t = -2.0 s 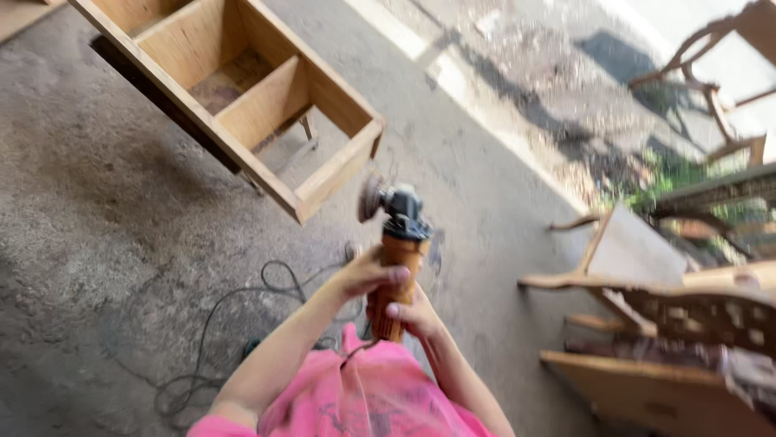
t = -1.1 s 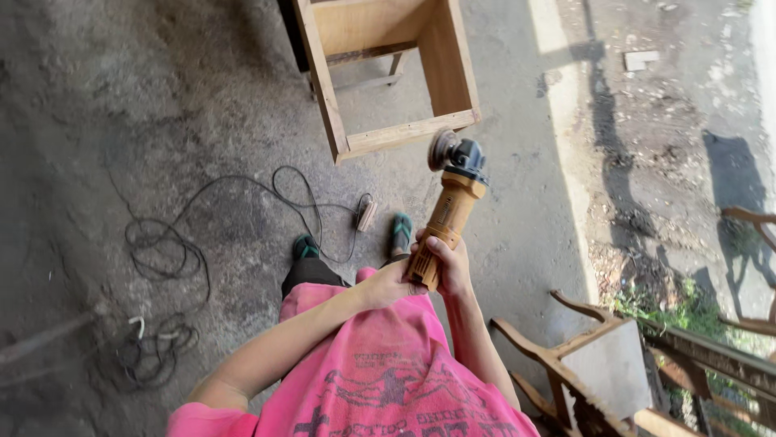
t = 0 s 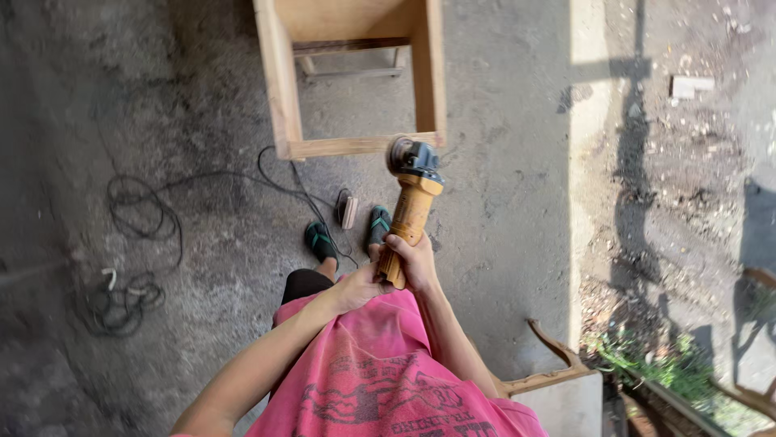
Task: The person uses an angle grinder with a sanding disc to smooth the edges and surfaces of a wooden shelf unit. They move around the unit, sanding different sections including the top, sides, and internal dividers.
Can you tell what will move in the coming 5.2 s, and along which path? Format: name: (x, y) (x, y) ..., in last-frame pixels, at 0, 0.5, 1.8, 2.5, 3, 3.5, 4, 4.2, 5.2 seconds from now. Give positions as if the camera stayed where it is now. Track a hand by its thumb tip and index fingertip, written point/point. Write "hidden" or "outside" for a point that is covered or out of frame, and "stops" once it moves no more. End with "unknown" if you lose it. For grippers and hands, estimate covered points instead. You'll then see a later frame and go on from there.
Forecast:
orange angle grinder with sanding disc: (411, 211) (344, 194) (315, 190) (317, 190) (317, 188) (334, 192) (299, 188) (313, 192) (336, 189)
left hand: (394, 286)/(401, 271) (337, 234)/(339, 211) (324, 222)/(301, 197) (322, 220)/(304, 198) (324, 218)/(304, 196) (341, 224)/(319, 199) (307, 217)/(289, 200) (321, 223)/(300, 201) (343, 220)/(322, 197)
right hand: (391, 237)/(396, 227) (328, 233)/(342, 216) (304, 233)/(323, 216) (310, 235)/(329, 221) (307, 230)/(327, 217) (321, 234)/(342, 224) (296, 233)/(316, 216) (303, 235)/(324, 222) (325, 232)/(346, 218)

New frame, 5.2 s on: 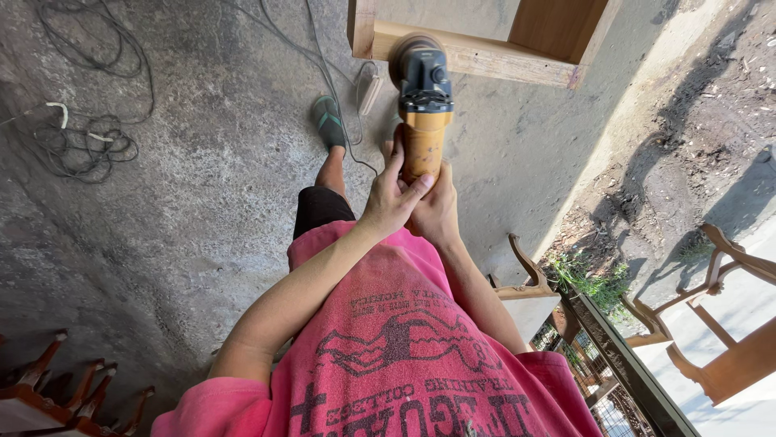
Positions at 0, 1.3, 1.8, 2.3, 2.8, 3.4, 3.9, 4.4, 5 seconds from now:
orange angle grinder with sanding disc: (424, 125) (496, 130) (418, 121) (404, 115) (504, 133) (565, 139) (561, 153) (583, 142) (577, 147)
left hand: (430, 177)/(399, 128) (495, 180)/(466, 126) (428, 173)/(391, 124) (415, 171)/(382, 123) (508, 182)/(476, 136) (563, 188)/(537, 137) (563, 198)/(538, 150) (584, 186)/(552, 136) (572, 192)/(542, 142)
right hand: (400, 181)/(425, 164) (460, 181)/(480, 169) (397, 181)/(420, 165) (387, 176)/(415, 158) (479, 185)/(506, 165) (536, 188)/(552, 179) (534, 198)/(558, 179) (550, 187)/(567, 175) (541, 191)/(559, 179)

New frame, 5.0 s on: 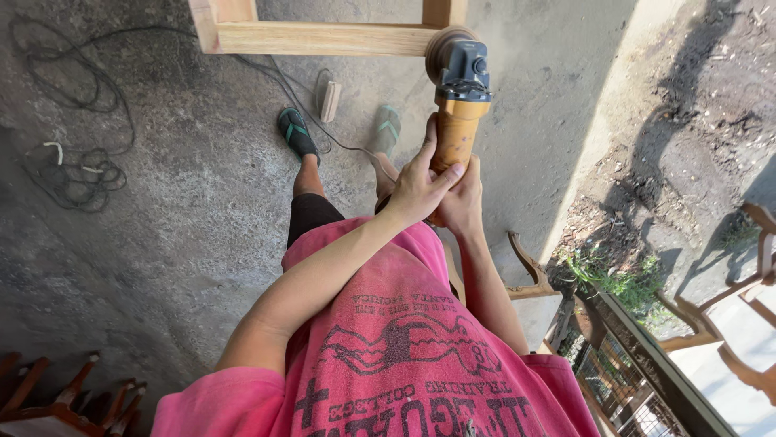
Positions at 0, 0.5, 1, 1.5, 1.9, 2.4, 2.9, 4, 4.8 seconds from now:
orange angle grinder with sanding disc: (460, 117) (350, 109) (264, 105) (306, 112) (407, 118) (379, 113) (256, 103) (412, 113) (465, 94)
left hand: (458, 167)/(424, 116) (365, 160)/(330, 116) (285, 156)/(249, 116) (327, 165)/(291, 124) (417, 169)/(381, 120) (391, 165)/(352, 117) (279, 154)/(237, 114) (415, 168)/(382, 115) (470, 142)/(433, 91)
right hand: (431, 170)/(453, 156) (339, 170)/(365, 151) (266, 167)/(291, 142) (307, 177)/(333, 151) (388, 178)/(410, 164) (363, 174)/(385, 158) (265, 170)/(289, 148) (385, 168)/(412, 154) (440, 150)/(463, 135)

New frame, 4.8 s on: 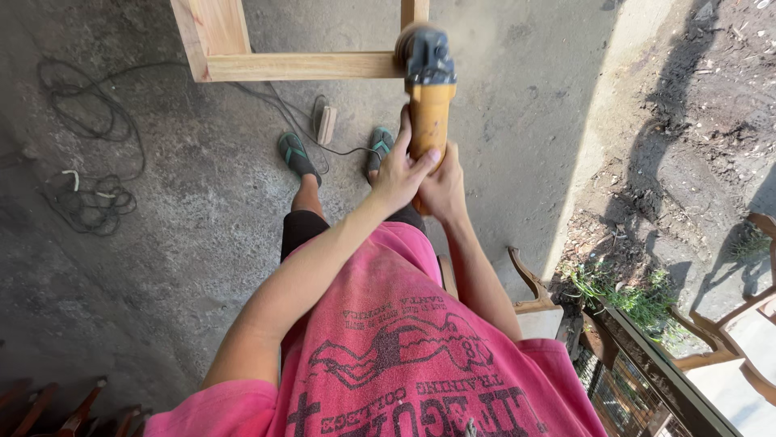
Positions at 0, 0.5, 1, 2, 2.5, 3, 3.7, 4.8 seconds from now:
orange angle grinder with sanding disc: (429, 107) (358, 154) (157, 174) outside hidden hidden hidden hidden
left hand: (437, 151)/(402, 106) (367, 210)/(334, 157) outside outside outside unknown
right hand: (409, 159)/(431, 145) (346, 215)/(371, 187) (144, 220)/(168, 197) outside unknown

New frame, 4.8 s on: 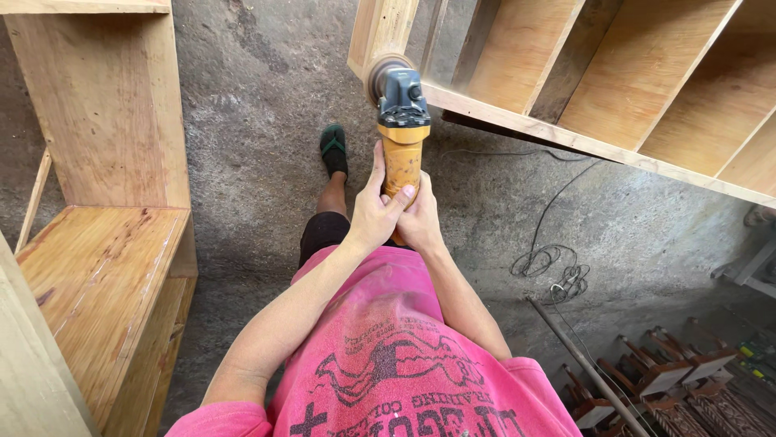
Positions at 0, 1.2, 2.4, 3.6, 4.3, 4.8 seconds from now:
orange angle grinder with sanding disc: (403, 142) (403, 126) (436, 164) (477, 173) (538, 185) (606, 204)
left hand: (409, 187)/(375, 140) (412, 173)/(380, 127) (437, 210)/(411, 162) (474, 213)/(452, 166) (537, 224)/(518, 179) (600, 238)/(588, 194)
right hand: (382, 196)/(405, 167) (388, 183)/(412, 154) (413, 212)/(433, 191) (449, 214)/(468, 197) (520, 224)/(536, 208) (580, 235)/(590, 223)

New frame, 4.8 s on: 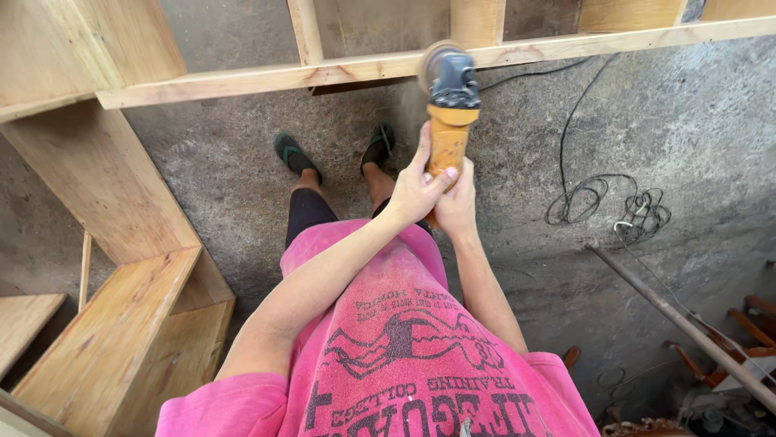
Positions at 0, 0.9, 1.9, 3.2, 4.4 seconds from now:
orange angle grinder with sanding disc: (450, 126) (280, 136) (599, 98) (670, 94) (613, 103)
left hand: (451, 171)/(423, 122) (312, 174)/(269, 146) (594, 155)/(566, 108) (682, 140)/(644, 93) (644, 140)/(587, 109)
right hand: (429, 175)/(449, 155) (300, 190)/(312, 152) (574, 156)/(590, 139) (653, 145)/(672, 120) (625, 155)/(638, 114)

